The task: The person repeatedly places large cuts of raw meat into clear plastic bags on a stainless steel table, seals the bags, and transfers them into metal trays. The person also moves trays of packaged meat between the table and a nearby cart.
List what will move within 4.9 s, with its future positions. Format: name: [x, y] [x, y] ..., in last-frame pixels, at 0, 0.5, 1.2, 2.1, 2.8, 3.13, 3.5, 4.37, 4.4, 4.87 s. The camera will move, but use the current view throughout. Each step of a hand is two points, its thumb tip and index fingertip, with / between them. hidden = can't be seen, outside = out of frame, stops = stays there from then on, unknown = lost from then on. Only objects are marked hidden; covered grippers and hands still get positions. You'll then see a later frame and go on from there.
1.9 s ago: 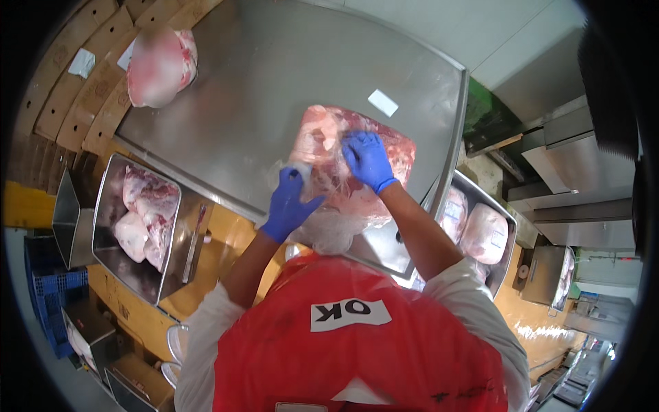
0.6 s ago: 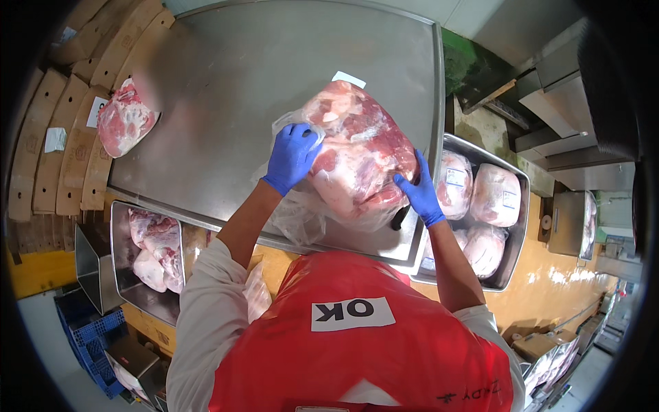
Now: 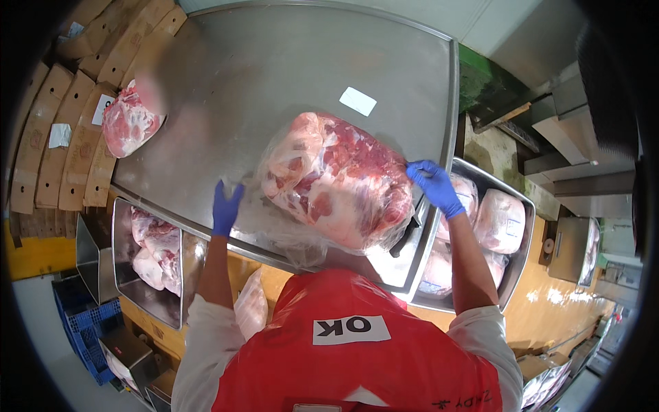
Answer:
large squarish cut of raw pork: [338, 180] [341, 179] [341, 179] [341, 179] [351, 155] [346, 134] [343, 133] [342, 131] [346, 131] [336, 151]
clear plastic meat bag: [304, 216] [292, 231] [293, 243] [307, 218] [331, 196] [344, 200] [322, 229] [336, 197] [339, 197] [331, 216]
left hand: [242, 190]/[223, 180] [291, 254]/[276, 220] [291, 260]/[287, 239] [300, 225]/[262, 208] [300, 184]/[309, 179] [301, 219]/[305, 207] [251, 278]/[253, 269] [300, 177]/[302, 172] [301, 177]/[304, 173] [293, 196]/[298, 196]
right hand: [406, 176]/[409, 161] [368, 115]/[366, 111] [301, 259]/[305, 245] [397, 232]/[407, 225] [392, 206]/[381, 205] [406, 213]/[396, 213] [382, 262]/[380, 261] [391, 157]/[384, 161] [390, 160]/[385, 163] [379, 211]/[377, 214]

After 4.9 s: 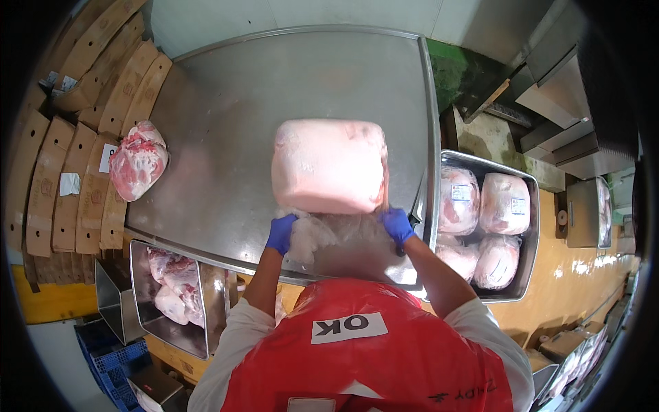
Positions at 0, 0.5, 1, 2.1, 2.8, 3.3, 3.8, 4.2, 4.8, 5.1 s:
large squarish cut of raw pork: [329, 167] [330, 207] [341, 159] [324, 179] [328, 173] stops
clear plastic meat bag: [335, 229] [322, 250] [343, 218] [330, 222] [290, 234] [183, 219] [216, 237] [258, 250] [207, 258] [217, 333]
left hand: [296, 216]/[301, 215] [269, 234]/[274, 228] [261, 210]/[268, 205] [296, 228]/[294, 214] [313, 190]/[308, 167] [132, 218]/[138, 190] [176, 221]/[166, 219] [253, 236]/[248, 216] [208, 291]/[214, 266] [208, 340]/[206, 327]
right hand: [380, 216]/[379, 220] [405, 212]/[399, 217] [431, 244]/[425, 247] [389, 178]/[377, 189] [165, 189]/[188, 174] [294, 254]/[292, 194] [276, 239]/[271, 236] [267, 259]/[238, 230] [215, 259]/[201, 234] [231, 331]/[211, 324]

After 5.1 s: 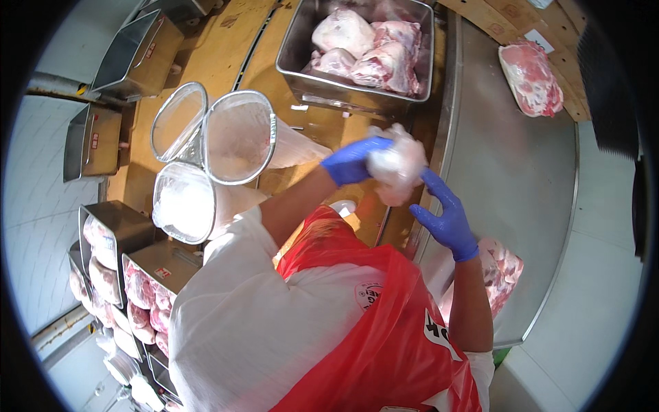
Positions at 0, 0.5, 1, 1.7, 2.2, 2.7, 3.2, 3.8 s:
large squarish cut of raw pork: [494, 278] [494, 278] [473, 287] [451, 275] [448, 277] [501, 164] outside outside
clear plastic meat bag: [396, 163] [246, 131] hidden hidden hidden hidden hidden hidden
left hand: [387, 145]/[402, 144] [226, 119]/[236, 126] [368, 56]/[365, 58] [487, 243]/[488, 246] [490, 240]/[488, 248] [461, 8]/[477, 33] [300, 42]/[313, 56] [352, 100]/[340, 84]
right hand: [416, 207]/[425, 174] [459, 223]/[462, 210] [469, 343]/[471, 337] [472, 324]/[470, 314] [480, 316]/[477, 310] [614, 210]/[601, 186] [494, 65]/[487, 63] [360, 354]/[361, 357]

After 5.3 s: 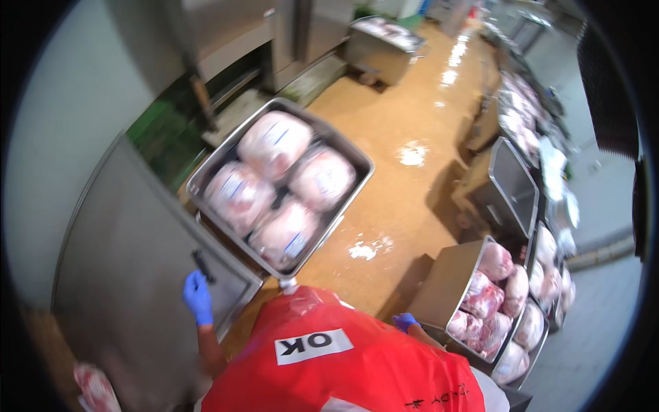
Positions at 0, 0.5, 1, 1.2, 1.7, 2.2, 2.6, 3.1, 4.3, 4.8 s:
large rounded cut of raw pork: [275, 144] [275, 144] [275, 144] [275, 144] [274, 139] [274, 141] [278, 146] [273, 154] [194, 316] [159, 320]
clear plastic meat bag: [275, 144] [275, 144] [275, 144] [275, 144] [274, 138] [274, 140] [278, 145] [274, 154] [184, 314] [154, 321]
blue and white printed label: [275, 134] [275, 134] [275, 134] [275, 134] [274, 144] [274, 145] [289, 152] hidden hidden hidden
left hand: [198, 274]/[199, 272] [230, 216]/[230, 214] [262, 217]/[258, 217] [261, 195]/[256, 194] [237, 148]/[238, 159] [236, 148]/[246, 150] [238, 164]/[246, 166] [249, 192]/[244, 190] [194, 371]/[197, 359] [195, 324]/[173, 335]
right hand: [392, 317]/[394, 322] [379, 238]/[382, 242] [340, 171]/[343, 173] [316, 154]/[319, 153] [308, 132]/[306, 142] [308, 135]/[301, 139] [309, 140]/[304, 144] [320, 135]/[312, 140] [201, 256]/[194, 254] [168, 302]/[154, 300]

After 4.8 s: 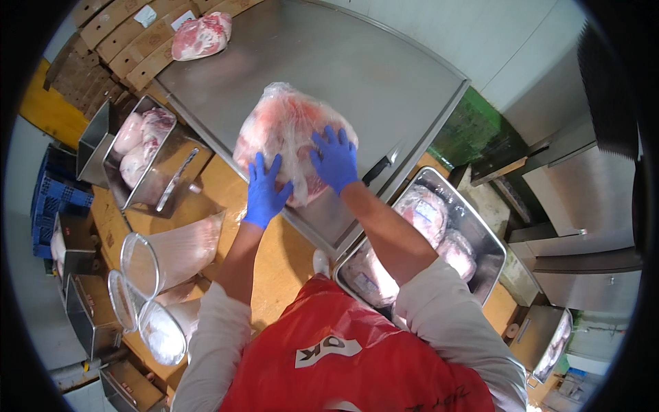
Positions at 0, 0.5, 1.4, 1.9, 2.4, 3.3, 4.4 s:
large rounded cut of raw pork: [295, 142] [293, 136] [296, 127] [295, 131] [295, 131] [295, 132] [287, 157]
clear plastic meat bag: [295, 139] [291, 135] [292, 153] [279, 124] [295, 132] [290, 133] [298, 155]
left hand: [291, 184]/[278, 156] [290, 176]/[283, 147] [273, 144]/[272, 130] [194, 79]/[193, 80] [244, 100]/[247, 96] [237, 92]/[240, 97] [241, 128]/[245, 131]
right hand: [316, 154]/[318, 136] [306, 202]/[317, 166] [297, 219]/[300, 223] [354, 236]/[353, 242] [355, 131]/[369, 134] [361, 138]/[363, 144] [366, 153]/[365, 154]

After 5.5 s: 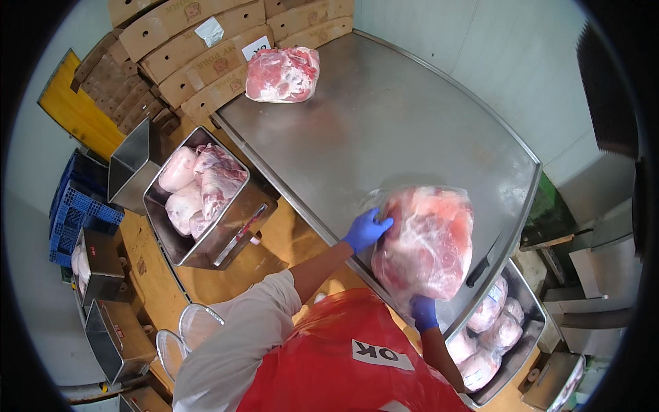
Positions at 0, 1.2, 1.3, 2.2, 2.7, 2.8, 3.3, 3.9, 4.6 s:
large rounded cut of raw pork: [424, 242] [428, 235] [429, 235] [415, 261] [437, 240] [434, 232] [448, 203] stops
clear plastic meat bag: [420, 245] [414, 239] [416, 240] [415, 262] [432, 257] [433, 239] [393, 246] [403, 245] [411, 245]
blue and white printed label: hidden hidden hidden hidden [420, 257] [442, 220] [460, 183] [460, 183] [397, 237]
left hand: [394, 224]/[378, 214] [380, 269]/[379, 266] [375, 252]/[374, 251] [375, 238]/[380, 239] [391, 217]/[388, 224] [404, 216]/[400, 224] [337, 265]/[332, 269] [336, 271]/[330, 272] [386, 229]/[383, 224]
right hand: [412, 298]/[412, 289] [495, 242]/[488, 233] [489, 242]/[479, 233] [462, 276]/[450, 264] [482, 271]/[460, 275] [471, 261]/[462, 265] [436, 247]/[445, 232] [445, 231]/[453, 221] [397, 248]/[396, 252]

